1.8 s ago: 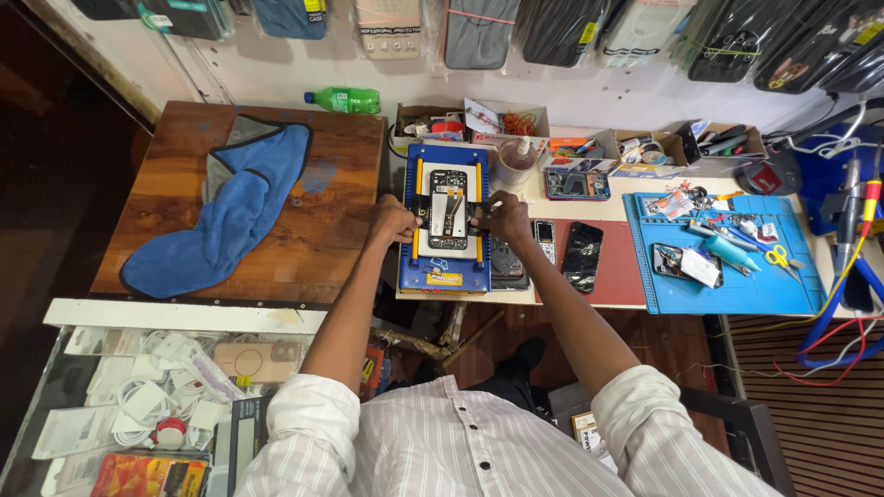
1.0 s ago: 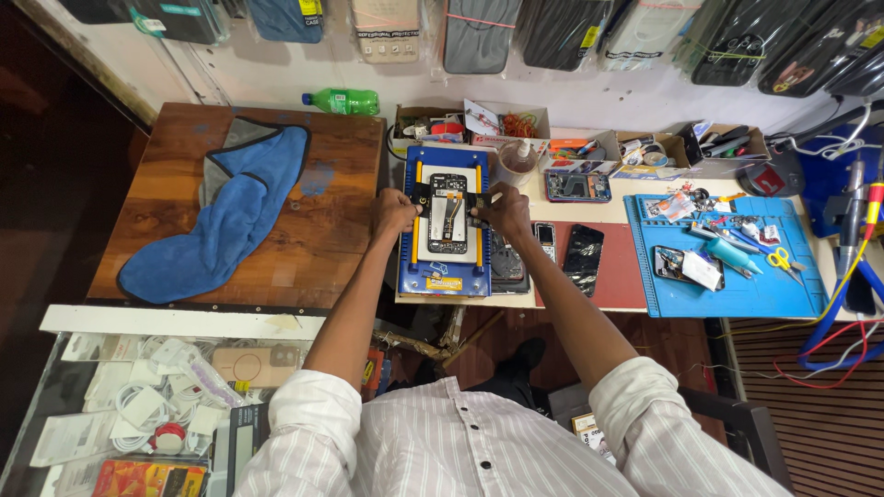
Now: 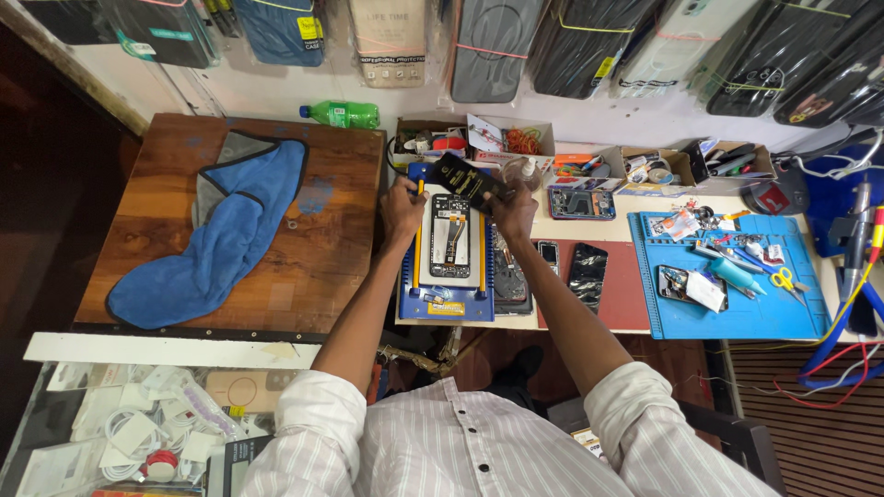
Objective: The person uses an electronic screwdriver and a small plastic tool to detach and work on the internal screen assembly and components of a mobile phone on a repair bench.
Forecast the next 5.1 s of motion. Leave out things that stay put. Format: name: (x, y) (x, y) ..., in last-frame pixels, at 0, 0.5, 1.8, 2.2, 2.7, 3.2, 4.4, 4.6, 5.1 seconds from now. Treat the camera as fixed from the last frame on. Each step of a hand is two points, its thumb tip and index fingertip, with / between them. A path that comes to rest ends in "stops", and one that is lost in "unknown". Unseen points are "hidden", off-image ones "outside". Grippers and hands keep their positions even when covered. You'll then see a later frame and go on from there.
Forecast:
black Super X plastic card: (463, 179) (485, 179) (484, 176) (484, 175) (485, 177) (484, 177) (486, 179) (500, 188) (500, 188)
left hand: (427, 193)/(414, 190) (439, 198)/(436, 187) (434, 212)/(428, 194) stops
right hand: (487, 194)/(502, 186) (488, 202)/(514, 198) (469, 209)/(474, 203) (467, 210)/(473, 203) (468, 210)/(474, 202) (468, 214)/(477, 208) (469, 213)/(472, 211) (475, 212)/(481, 207) (476, 215)/(473, 214)

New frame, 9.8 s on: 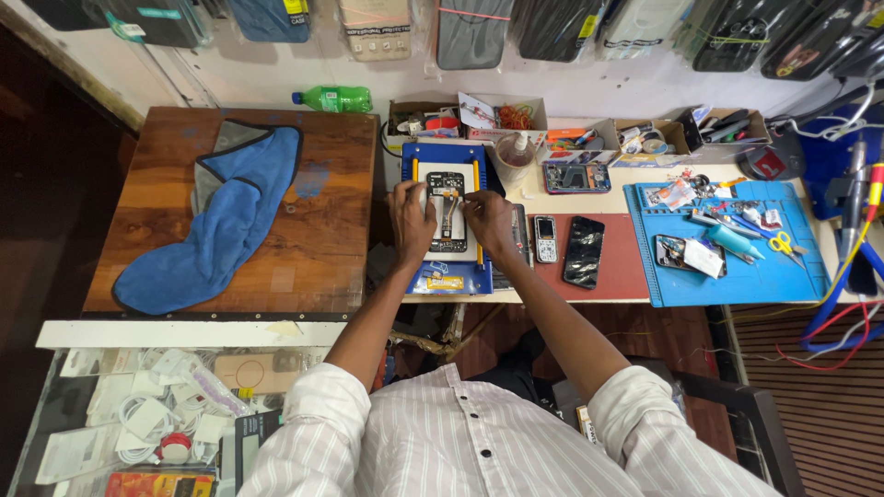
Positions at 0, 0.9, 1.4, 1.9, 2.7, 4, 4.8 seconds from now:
left hand: (429, 204)/(424, 184) (430, 233)/(417, 206) (428, 247)/(418, 214) (428, 242)/(418, 215) (431, 226)/(425, 215) stops
right hand: (465, 203)/(468, 198) (469, 301)/(479, 271) (474, 296)/(481, 268) (474, 298)/(483, 273) (461, 237)/(473, 238) stops

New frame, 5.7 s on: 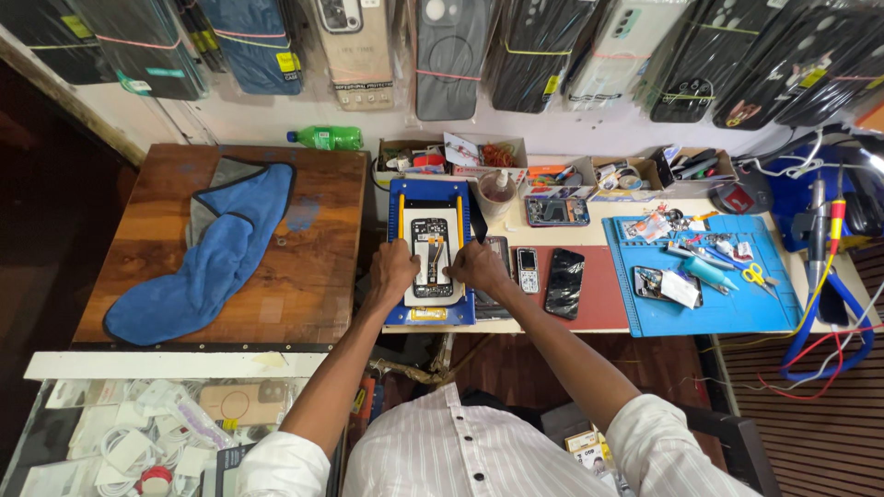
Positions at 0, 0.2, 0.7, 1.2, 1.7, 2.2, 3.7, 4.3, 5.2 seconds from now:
black phone mid-frame chassis: (431, 257) (432, 256) (437, 261) (441, 248) (438, 230) (440, 222) (434, 222) (455, 223) (443, 217)
left hand: (418, 258)/(409, 261) (418, 256)/(410, 259) (420, 264)/(417, 270) (419, 249)/(415, 254) (398, 234)/(400, 220) (406, 233)/(410, 221) (370, 194)/(381, 201) (464, 245)/(449, 204) (436, 226)/(411, 187)
right hand: (446, 273)/(461, 273) (449, 270)/(461, 272) (454, 282)/(468, 282) (455, 264)/(459, 267) (457, 242)/(461, 242) (463, 229)/(467, 227) (480, 200)/(459, 210) (488, 171)/(469, 204) (455, 256)/(454, 218)

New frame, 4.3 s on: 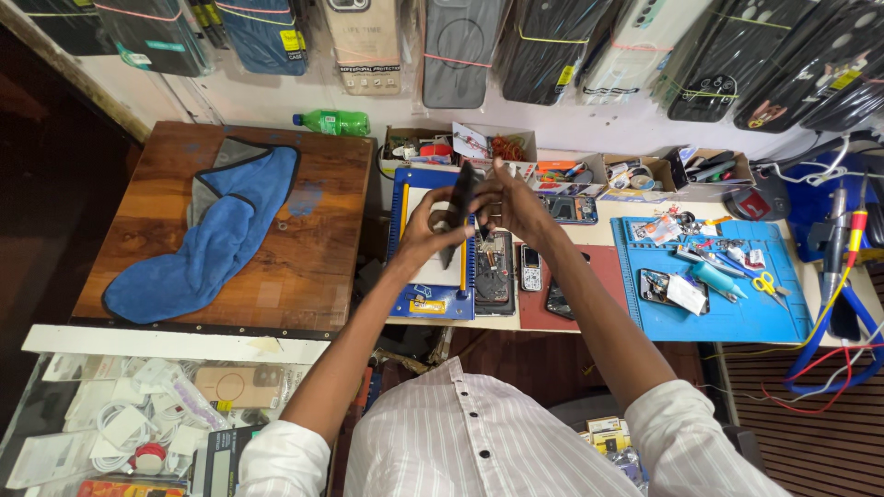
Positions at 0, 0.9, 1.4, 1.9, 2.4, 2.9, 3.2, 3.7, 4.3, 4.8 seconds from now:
black phone mid-frame chassis: (460, 213) (448, 206) (440, 211) (442, 212) (444, 211) (455, 197) (470, 191) (489, 180) (472, 214) (466, 223)
phone display panel with flex cable: (454, 213) (444, 207) (437, 213) (440, 214) (436, 214) (435, 212) (431, 211) (402, 214) (419, 227) (422, 233)
left hand: (468, 236)/(455, 193) (440, 214)/(416, 173) (435, 214)/(416, 178) (435, 211)/(418, 179) (431, 209)/(413, 182) (423, 203)/(407, 174) (421, 201)/(403, 168) (385, 197)/(395, 178) (390, 199)/(427, 196) (399, 204)/(427, 205)
right hand: (497, 160)/(476, 194) (458, 247)/(459, 207) (456, 251)/(455, 216) (457, 253)/(455, 219) (458, 246)/(458, 219) (469, 231)/(468, 204) (472, 228)/(476, 191) (492, 207)/(497, 186) (501, 224)/(475, 221) (496, 226)/(477, 225)

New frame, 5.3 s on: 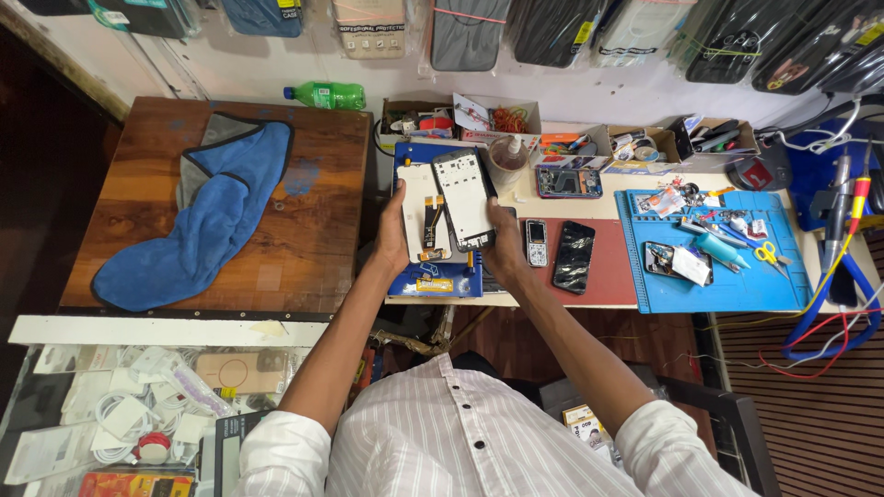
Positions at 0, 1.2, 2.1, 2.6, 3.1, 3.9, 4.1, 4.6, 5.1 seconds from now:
black phone mid-frame chassis: (464, 200) (474, 202) (522, 209) (606, 241) (679, 273) (691, 253) (671, 246) (650, 234) (626, 251)
phone display panel with flex cable: (421, 213) (418, 207) (464, 212) (564, 230) (630, 257) (640, 242) (631, 235) (635, 238) (623, 257)
left hand: (402, 182)/(430, 184) (383, 188)/(422, 176) (436, 189)/(473, 183) (547, 205)/(578, 204) (615, 227)/(648, 234) (623, 201)/(658, 216) (616, 200)/(646, 222) (648, 222)/(655, 227) (630, 232)/(623, 228)
right hand: (495, 201)/(475, 203) (503, 203)/(480, 198) (542, 217)/(529, 219) (603, 265)/(617, 249) (689, 291)/(676, 280) (673, 268)/(683, 266) (650, 255)/(676, 258) (629, 255)/(657, 247) (688, 258)/(684, 244)

